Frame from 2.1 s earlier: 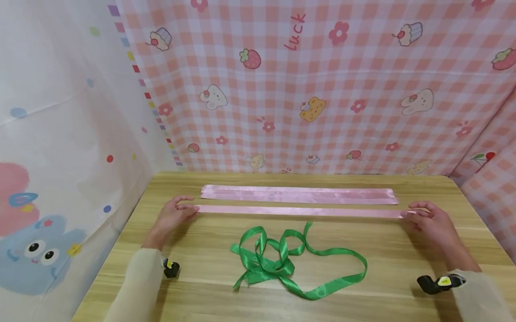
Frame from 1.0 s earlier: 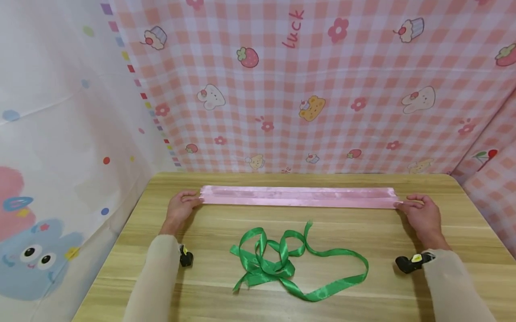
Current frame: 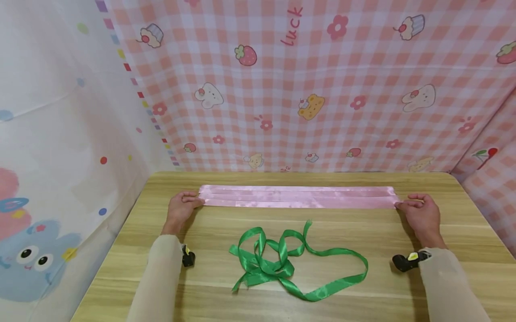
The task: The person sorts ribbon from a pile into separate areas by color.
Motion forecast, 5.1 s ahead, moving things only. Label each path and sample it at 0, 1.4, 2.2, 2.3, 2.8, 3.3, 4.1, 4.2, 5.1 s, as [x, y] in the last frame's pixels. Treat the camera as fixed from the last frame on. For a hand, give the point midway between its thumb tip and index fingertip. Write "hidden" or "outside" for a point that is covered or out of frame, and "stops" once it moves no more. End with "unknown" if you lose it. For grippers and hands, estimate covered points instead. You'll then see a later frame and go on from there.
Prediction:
green satin ribbon: [355, 279] [355, 279] [350, 278] [350, 278] [342, 259] [325, 222] [307, 216] [305, 215] [304, 223]
left hand: [202, 196] [233, 202] [310, 231] [311, 232] [282, 207] [251, 198] [228, 200] [224, 200] [206, 209]
right hand: [393, 199] [343, 213] [315, 243] [315, 241] [333, 229] [343, 224] [358, 215] [362, 215] [397, 222]

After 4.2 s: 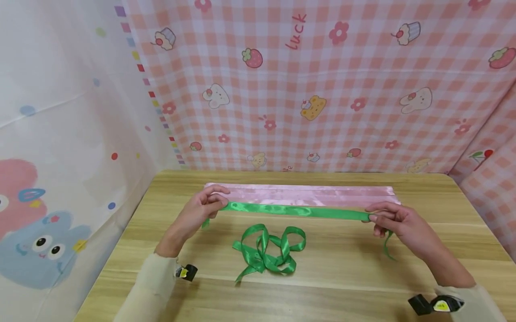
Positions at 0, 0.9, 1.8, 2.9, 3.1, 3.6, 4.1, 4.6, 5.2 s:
green satin ribbon: [306, 211] [306, 220] [305, 215] [302, 222] stops
left hand: [229, 196] [211, 205] [204, 204] [205, 210] [206, 210] [206, 210] [205, 207] [234, 208] [275, 224]
right hand: [362, 211] [395, 219] [403, 212] [396, 217] [396, 216] [396, 215] [398, 212] [363, 208] [291, 233]

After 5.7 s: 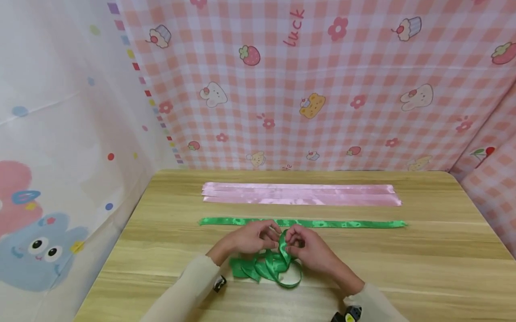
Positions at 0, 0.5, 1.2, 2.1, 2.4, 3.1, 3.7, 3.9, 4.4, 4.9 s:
green satin ribbon: [283, 245] [284, 246] [280, 243] [297, 226] [303, 224] [305, 227] [302, 223] [303, 220] [305, 214] [301, 228]
left hand: [277, 236] [282, 231] [260, 232] [244, 223] [234, 213] [209, 211] [199, 209] [197, 207] [196, 205] [198, 216]
right hand: [283, 241] [288, 238] [315, 233] [361, 217] [374, 216] [383, 222] [399, 219] [405, 216] [412, 211] [398, 223]

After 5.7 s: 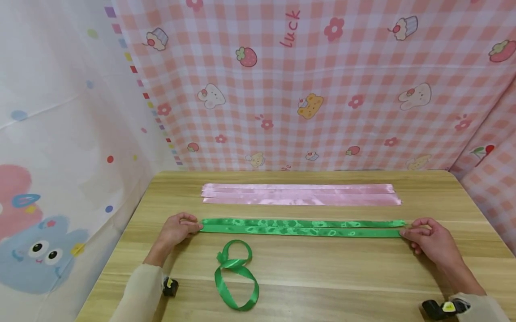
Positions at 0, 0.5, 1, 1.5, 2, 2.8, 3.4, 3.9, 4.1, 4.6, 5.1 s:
green satin ribbon: [236, 273] [236, 273] [236, 273] [236, 273] [236, 273] [233, 273] [225, 264] [256, 243] [273, 240] [289, 239] [296, 239]
left hand: [201, 220] [202, 220] [196, 217] [213, 225] [237, 246] [243, 239] [246, 237] [237, 230] [232, 230] [223, 230] [210, 232]
right hand: [397, 226] [397, 223] [400, 223] [344, 231] [287, 246] [252, 248] [266, 245] [307, 228] [323, 227] [348, 227] [368, 228]

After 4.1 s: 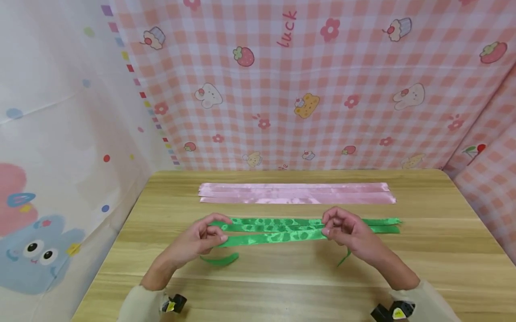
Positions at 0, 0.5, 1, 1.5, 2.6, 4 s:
green satin ribbon: [270, 238] [286, 237] [293, 237] [296, 228] [300, 243] [298, 237]
left hand: [230, 228] [220, 228] [207, 230] [196, 218] [199, 231] [197, 225]
right hand: [320, 225] [344, 225] [363, 226] [383, 221] [399, 236] [393, 229]

